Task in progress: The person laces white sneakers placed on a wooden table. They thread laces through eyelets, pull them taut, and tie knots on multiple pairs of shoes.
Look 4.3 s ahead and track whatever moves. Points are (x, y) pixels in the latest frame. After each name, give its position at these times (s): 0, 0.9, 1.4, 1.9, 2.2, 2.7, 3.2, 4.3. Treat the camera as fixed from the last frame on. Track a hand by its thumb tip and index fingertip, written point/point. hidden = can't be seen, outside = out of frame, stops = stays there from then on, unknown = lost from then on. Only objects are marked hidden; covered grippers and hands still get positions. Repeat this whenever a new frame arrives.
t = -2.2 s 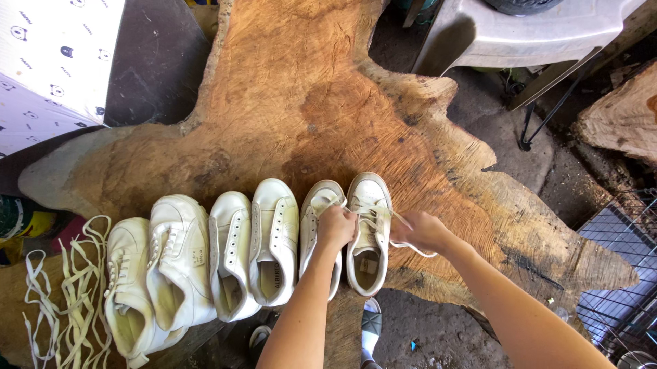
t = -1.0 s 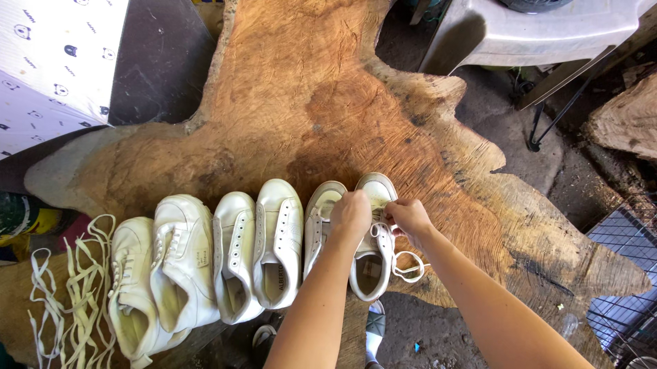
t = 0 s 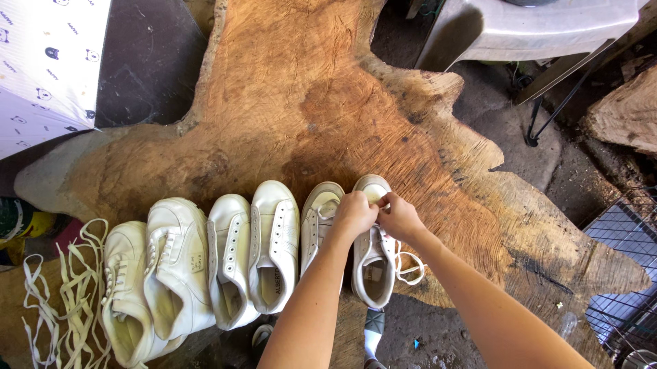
white sneaker with beige toe trim: (374, 242) (372, 236) (372, 236) (372, 236) (372, 236) (372, 236) (375, 233) (371, 226)
white shoelace: (386, 231) (367, 211) (364, 208) (365, 211) (371, 211) (371, 208) stops
left hand: (373, 207)/(365, 209) (290, 198)/(289, 193) (267, 192)/(275, 197) (252, 194)/(253, 198) (305, 223)/(294, 198) (335, 220)/(333, 220) (351, 209)/(350, 199) (360, 200)/(364, 204)
right hand: (378, 212)/(381, 208) (414, 210)/(416, 214) (416, 195)/(416, 200) (429, 200)/(429, 205) (429, 165)/(422, 176) (422, 207)/(430, 214) (384, 216)/(388, 209) (399, 212)/(393, 210)

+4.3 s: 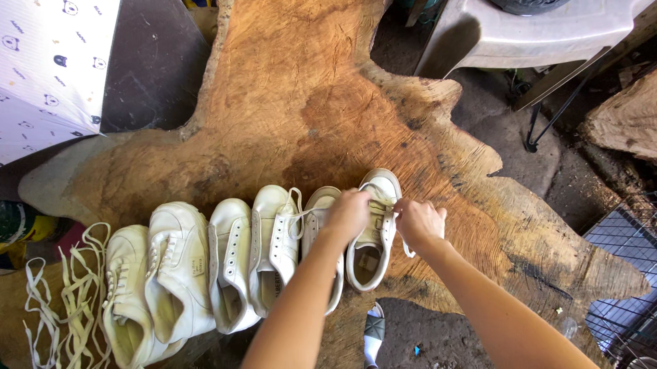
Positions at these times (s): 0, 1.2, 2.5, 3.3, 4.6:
white sneaker with beige toe trim: (373, 231) (374, 238) (382, 222) (384, 220) (389, 227)
white shoelace: (376, 208) (331, 173) (401, 183) (372, 189) (390, 204)
left hand: (361, 205)/(366, 209) (300, 164)/(283, 171) (391, 232)/(354, 218) (387, 228)/(372, 226) (384, 229)/(374, 230)
right hand: (401, 216)/(395, 214) (386, 212)/(396, 203) (500, 141)/(491, 138) (395, 223)/(398, 229) (397, 222)/(403, 232)

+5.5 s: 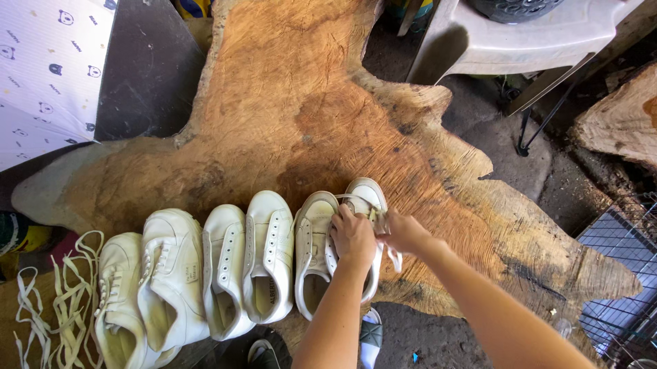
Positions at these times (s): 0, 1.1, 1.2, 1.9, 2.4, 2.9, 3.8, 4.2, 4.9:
white sneaker with beige toe trim: (372, 225) (370, 251) stops
white shoelace: (382, 223) (348, 183) (317, 180) outside outside (16, 331) (12, 344) stops
cream shoelace: (89, 287) (89, 287) (89, 287) (89, 287) (89, 287) (89, 287) (114, 339) (133, 312) (32, 356)
left hand: (371, 234)/(356, 227) (343, 192)/(345, 185) (287, 186)/(294, 182) (23, 311)/(28, 297) outside (78, 316)/(57, 317) (119, 339)/(121, 337) (177, 336)/(180, 333) (82, 318)/(100, 312)
right hand: (379, 236)/(386, 232) (362, 187)/(358, 186) (357, 177)/(353, 176) (96, 304)/(105, 293) (101, 351)/(119, 337) (227, 317)/(232, 314) (241, 314)/(246, 310) (232, 310)/(240, 304) (120, 324)/(115, 287)

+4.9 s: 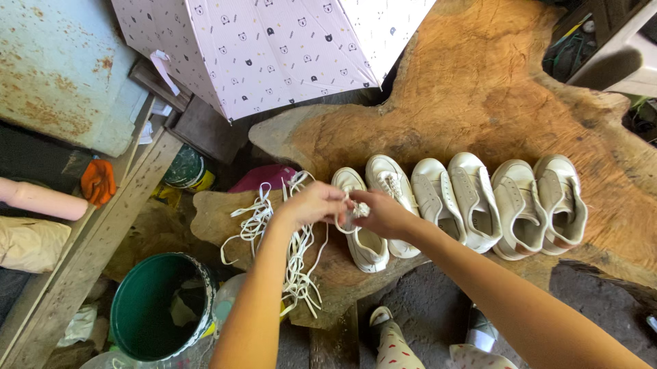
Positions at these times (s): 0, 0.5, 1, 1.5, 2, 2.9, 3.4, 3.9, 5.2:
cream shoelace: (331, 220) (355, 218) (392, 151) (371, 185) (383, 161) (408, 163) (408, 166) (406, 169) (413, 178)
left hand: (345, 209)/(351, 210) (358, 160)/(359, 173) (185, 159)/(202, 163) (301, 172)/(308, 172) (351, 174)/(349, 179) (349, 190)/(351, 191) (358, 216)/(352, 211) (356, 215)/(353, 214) (357, 208)/(355, 215)
right hand: (354, 225)/(350, 199) (358, 171)/(353, 180) (509, 136)/(510, 138) (475, 165)/(470, 146) (374, 166)/(378, 179) (361, 187)/(357, 187) (357, 201)/(354, 205) (360, 206)/(357, 209) (358, 204)/(353, 200)

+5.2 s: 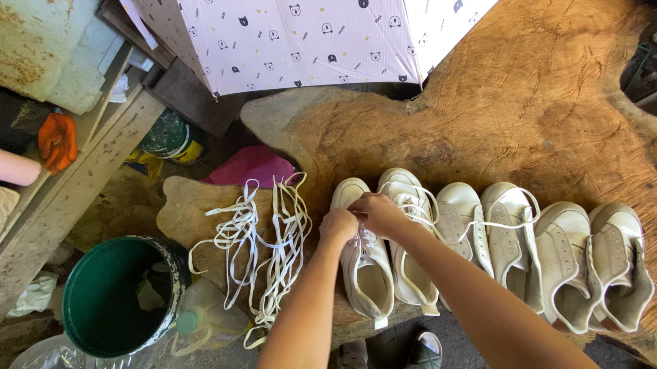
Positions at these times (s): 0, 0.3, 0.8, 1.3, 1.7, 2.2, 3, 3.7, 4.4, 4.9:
cream shoelace: (436, 210) (435, 205) (417, 210) (358, 180) (343, 155) (358, 142) (321, 172) (330, 166) stops
chunky white sneaker with heel tab: (363, 254) (362, 249) (351, 258) (350, 242) (350, 242) (350, 242) (350, 242) (357, 247) stops
left hand: (353, 217)/(350, 223) (337, 215)/(333, 227) (317, 195)/(328, 203) (341, 172)/(332, 154) (316, 153)/(322, 160) (383, 194)/(370, 196) (307, 153)/(287, 148) (354, 210)/(353, 208) stops
right hand: (356, 216)/(350, 209) (355, 217)/(345, 210) (344, 229)/(341, 222) (357, 191)/(364, 188) (372, 148)/(369, 163) (380, 135)/(375, 146) (388, 196)/(381, 201) (360, 203)/(360, 205) stops

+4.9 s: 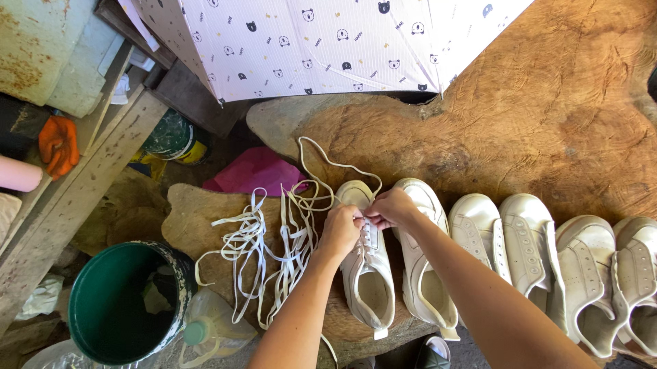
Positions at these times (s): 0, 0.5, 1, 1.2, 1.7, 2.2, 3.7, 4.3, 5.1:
cream shoelace: (339, 170) (338, 168) (338, 168) (337, 167) (335, 176) (336, 174) (389, 148) (364, 185) (368, 213)
left hand: (362, 222)/(360, 219) (360, 219)/(358, 215) (374, 218)/(362, 221) (375, 221)/(363, 218) (360, 210)/(352, 217) (356, 202)/(367, 204) (357, 220)/(353, 214) (328, 202)/(324, 200) (339, 174)/(342, 177)
right hand: (366, 211)/(368, 213) (366, 210)/(367, 211) (366, 208)/(371, 212) (366, 209)/(369, 213) (368, 217)/(365, 212) (373, 208)/(369, 203) (482, 52)/(472, 74) (417, 148)/(416, 161) (415, 184)/(412, 193)

